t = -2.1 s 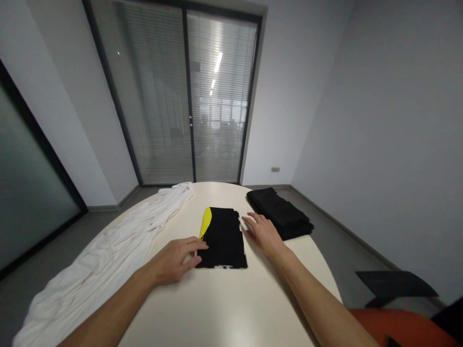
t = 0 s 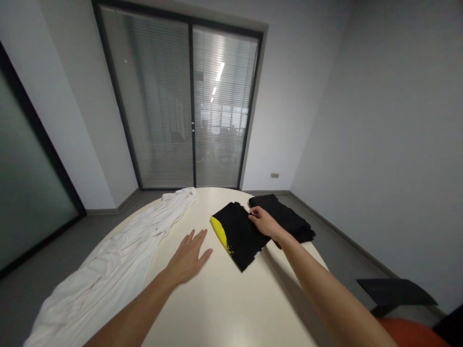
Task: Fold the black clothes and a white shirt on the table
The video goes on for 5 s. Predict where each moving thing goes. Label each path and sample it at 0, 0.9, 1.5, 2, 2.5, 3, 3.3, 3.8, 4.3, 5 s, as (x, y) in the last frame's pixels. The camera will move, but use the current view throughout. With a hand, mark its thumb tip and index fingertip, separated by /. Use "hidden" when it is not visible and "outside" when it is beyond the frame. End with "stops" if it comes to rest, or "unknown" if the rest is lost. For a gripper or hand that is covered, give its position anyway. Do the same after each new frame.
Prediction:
black garment with yellow print: (239, 233) (266, 224) (281, 219) (281, 214) stops
white long-sleeved shirt: (112, 257) (112, 257) (112, 257) (112, 257) (117, 256) (114, 256) (109, 256) (127, 258) (133, 257) (155, 254)
left hand: (211, 250)/(207, 232) (211, 249)/(207, 232) (210, 249)/(207, 233) (176, 233)/(166, 224) (183, 235)/(193, 223) (167, 230)/(168, 219) (152, 218)/(153, 213) (200, 254)/(209, 240) (198, 250)/(207, 239) (202, 256)/(208, 238)

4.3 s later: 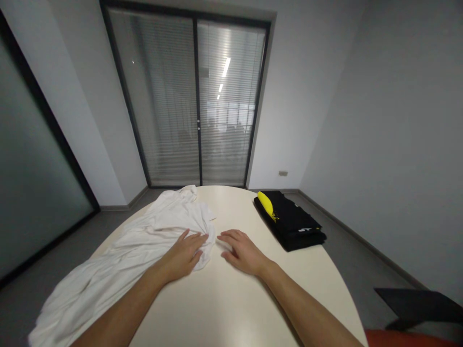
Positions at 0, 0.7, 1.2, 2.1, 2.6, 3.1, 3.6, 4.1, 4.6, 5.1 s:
white long-sleeved shirt: (134, 256) (155, 254) (161, 254) (218, 250) (220, 254) (229, 278) (227, 291) (223, 286) (226, 294) (228, 295)
left hand: (199, 251)/(210, 239) (203, 257)/(210, 239) (206, 256)/(211, 243) (206, 271)/(212, 239) (189, 235)/(203, 251) (216, 269)/(218, 272) (208, 255)/(212, 243) (185, 225)/(183, 225) (206, 248)/(207, 236) (209, 262)/(208, 266)
right hand: (225, 254)/(218, 238) (257, 232)/(256, 233) (239, 241)/(236, 239) (251, 222)/(247, 227) (231, 263)/(229, 260) (239, 246)/(239, 234) (242, 239)/(239, 230) (252, 225)/(259, 229) (234, 258)/(231, 232) (246, 244)/(244, 242)

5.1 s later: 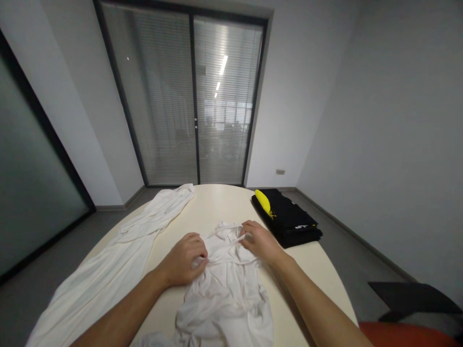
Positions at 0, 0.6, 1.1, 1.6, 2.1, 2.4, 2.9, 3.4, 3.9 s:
white long-sleeved shirt: (224, 291) (225, 290) (224, 292) (225, 291) (227, 294) (225, 284) (225, 286) (221, 278) (218, 273)
left hand: (205, 259)/(205, 263) (210, 256)/(214, 247) (211, 249)/(210, 237) (205, 242)/(209, 228) (211, 253)/(214, 239) (195, 229)/(190, 238) (200, 245)/(203, 225) (193, 241)/(190, 224) (180, 231)/(184, 222)
right hand: (242, 241)/(241, 239) (250, 224)/(244, 222) (230, 241)/(230, 225) (238, 233)/(230, 227) (246, 232)/(233, 223) (258, 212)/(251, 210) (247, 248)/(243, 222) (237, 244)/(230, 234) (259, 223)/(252, 217)

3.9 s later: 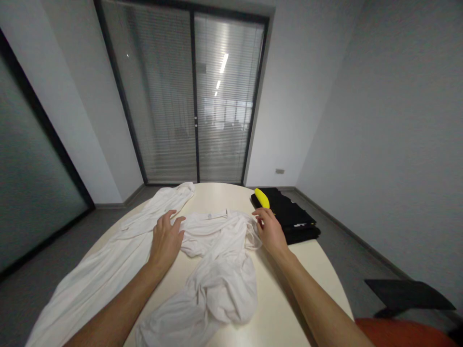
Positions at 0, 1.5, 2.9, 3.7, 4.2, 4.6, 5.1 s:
white long-sleeved shirt: (218, 270) (227, 237) (222, 236) (219, 234) (217, 233) (220, 233) (221, 233)
left hand: (181, 229)/(184, 220) (194, 242)/(198, 235) (178, 219)/(178, 217) (198, 233)/(199, 235) (178, 216)/(176, 218) (202, 247)/(202, 231) (201, 249)/(202, 238)
right hand: (259, 221)/(252, 215) (279, 213)/(277, 202) (264, 215)/(261, 210) (243, 226)/(246, 226) (245, 227)/(243, 222) (252, 234)/(246, 214) (259, 217)/(258, 213)

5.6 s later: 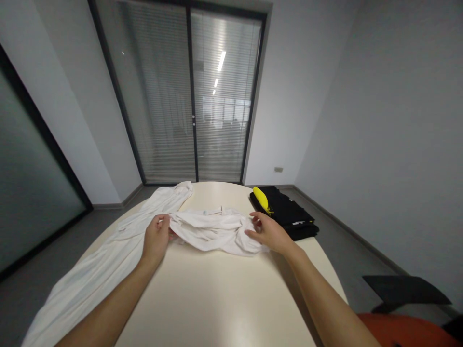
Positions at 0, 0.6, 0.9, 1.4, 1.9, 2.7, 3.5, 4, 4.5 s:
white long-sleeved shirt: (215, 233) (213, 231) (219, 230) (224, 227) (230, 227) (217, 270) stops
left hand: (171, 215)/(172, 219) (171, 216)/(171, 217) (173, 220)/(174, 216) (165, 218)/(167, 215) (187, 225)/(187, 220) (186, 240)/(190, 249) (199, 240)/(201, 245) (195, 250)/(196, 236) (195, 245)/(193, 236)
right hand: (249, 232)/(250, 217) (242, 243)/(240, 240) (262, 210)/(260, 209) (283, 203)/(282, 199) (286, 204)/(289, 198) (265, 256)/(247, 244) (242, 332)/(222, 312) (253, 231)/(256, 234) (259, 215)/(256, 211)

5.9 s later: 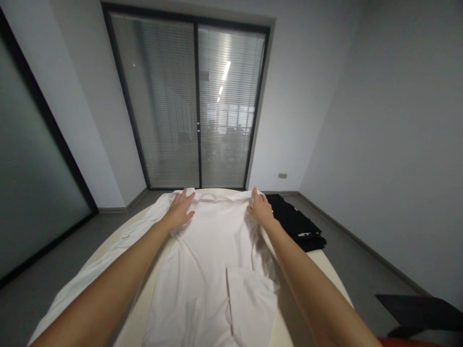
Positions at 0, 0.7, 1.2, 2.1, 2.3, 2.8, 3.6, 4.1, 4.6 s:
left hand: (192, 212)/(194, 194) (183, 221)/(181, 219) (181, 209)/(176, 206) (187, 219)/(184, 218) (187, 223)/(186, 226) (151, 208)/(151, 208) (196, 246)/(194, 232) stops
right hand: (251, 205)/(255, 189) (244, 221)/(241, 220) (237, 215)/(234, 211) (227, 205)/(228, 190) (229, 211)/(227, 202) (245, 210)/(243, 206) (268, 193)/(271, 190) (261, 203)/(268, 198) (272, 208)/(274, 206)

